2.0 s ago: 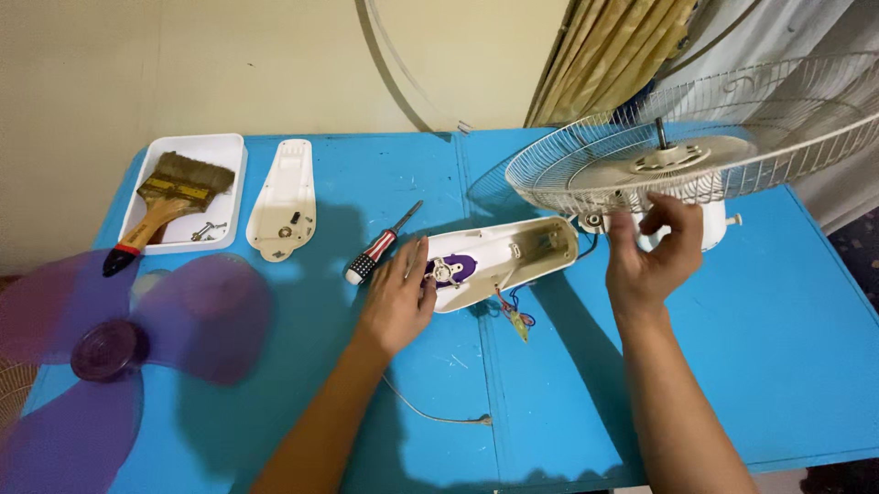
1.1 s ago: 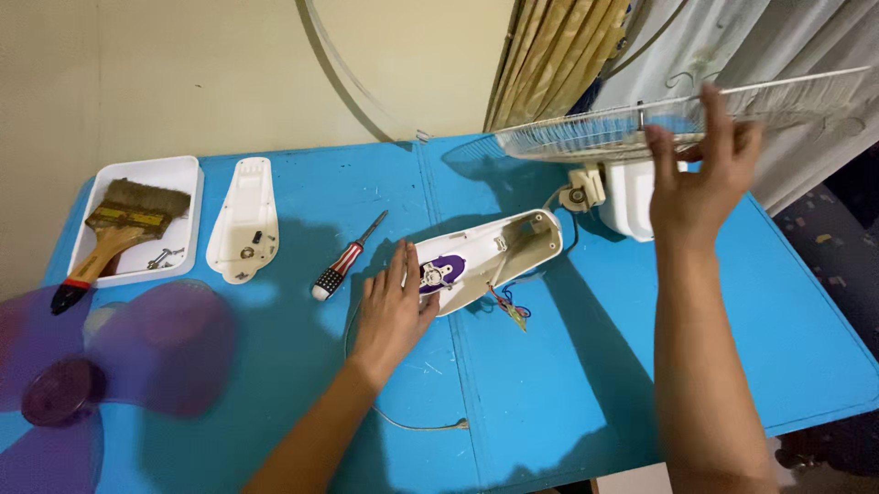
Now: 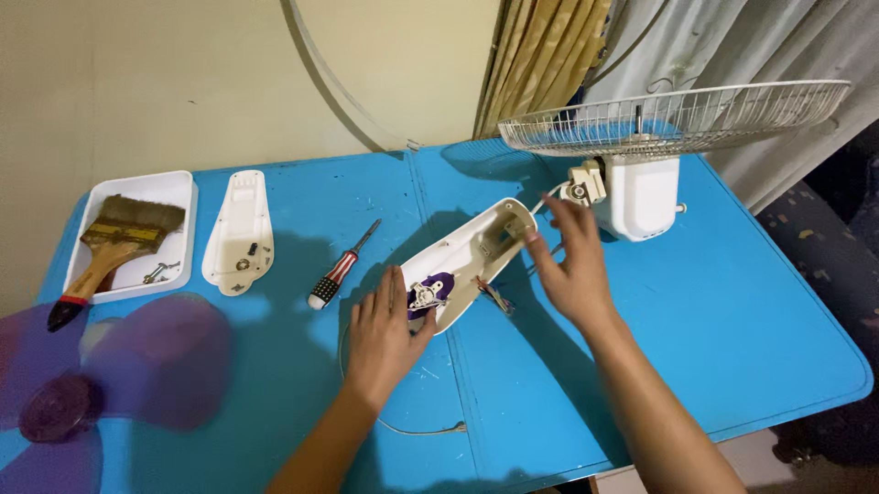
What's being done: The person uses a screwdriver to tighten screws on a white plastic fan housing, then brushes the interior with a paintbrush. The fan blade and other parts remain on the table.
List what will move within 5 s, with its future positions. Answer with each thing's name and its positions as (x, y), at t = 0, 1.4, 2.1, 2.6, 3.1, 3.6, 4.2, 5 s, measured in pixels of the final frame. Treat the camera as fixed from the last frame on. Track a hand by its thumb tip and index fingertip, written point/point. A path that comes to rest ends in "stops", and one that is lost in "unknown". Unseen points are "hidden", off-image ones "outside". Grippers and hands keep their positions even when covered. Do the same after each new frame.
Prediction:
wide wooden-handled paintbrush: (117, 250) (117, 250) (105, 219) (184, 230) (485, 240) (493, 289) (489, 301) (493, 302)
white plastic fan housing: (460, 263) (530, 287) (530, 287) (530, 287) (444, 290) (474, 273) (480, 270) (486, 261)
left hand: (430, 313)/(394, 269) (284, 253)/(248, 224) (115, 262)/(97, 265) (252, 282)/(223, 260) (397, 285)/(385, 244) (422, 275)/(422, 262) (427, 274)/(428, 267) (416, 269)/(421, 263)
right hand: (528, 234)/(545, 197) (326, 284)/(325, 241) (199, 305)/(200, 281) (262, 284)/(223, 240) (541, 206)/(541, 209) (527, 254)/(525, 258) (515, 265)/(515, 264) (526, 267)/(527, 267)

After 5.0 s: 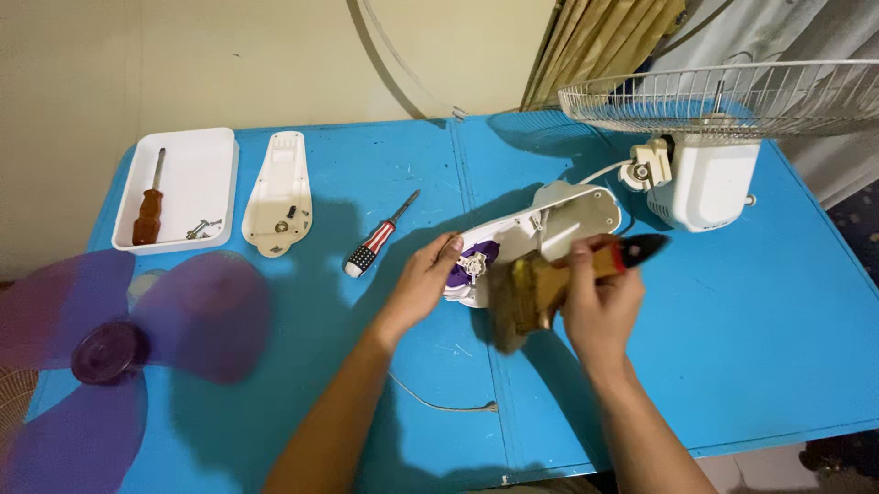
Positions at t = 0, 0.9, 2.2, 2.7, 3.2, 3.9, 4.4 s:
wide wooden-handled paintbrush: (554, 283) (500, 284) (566, 241) (547, 255) (536, 273) (605, 253) (663, 246)
white plastic fan housing: (527, 239) (528, 227) (506, 247) (513, 238) (521, 241) (517, 256) (520, 257)
left hand: (458, 241)/(461, 235) (456, 242)/(473, 248) (451, 240)/(457, 231) stops
right hand: (580, 248)/(580, 247) (509, 248)/(508, 250) (556, 217)/(558, 219) (547, 235)/(549, 241) (535, 244)/(541, 246) (607, 220)/(612, 234) (681, 207)/(674, 217)

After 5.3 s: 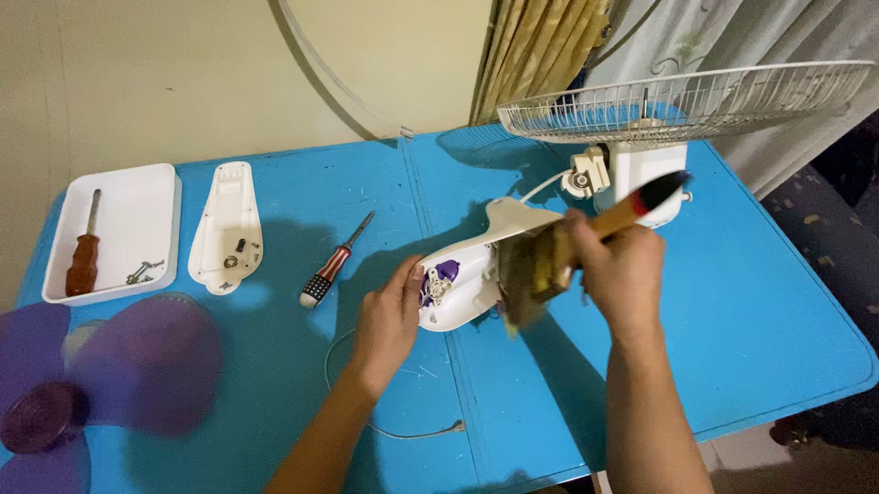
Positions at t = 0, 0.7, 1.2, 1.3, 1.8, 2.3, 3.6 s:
wide wooden-handled paintbrush: (564, 247) (631, 242) (590, 249) (590, 245) (544, 253) (494, 279) (548, 266)
white plastic fan housing: (485, 269) (497, 271) (496, 269) (493, 271) (493, 244) (501, 238) (491, 244)
left hand: (418, 270)/(419, 258) (428, 281)/(429, 268) (431, 283)/(435, 265) (432, 282)/(435, 264) (423, 274)/(429, 261) (419, 272)/(431, 261) (416, 270)/(436, 261)
right hand: (576, 216)/(581, 242) (644, 197)/(638, 229) (602, 201)/(592, 237) (603, 204)/(594, 236) (556, 227)/(551, 245) (500, 254)/(505, 256) (562, 235)/(551, 256)

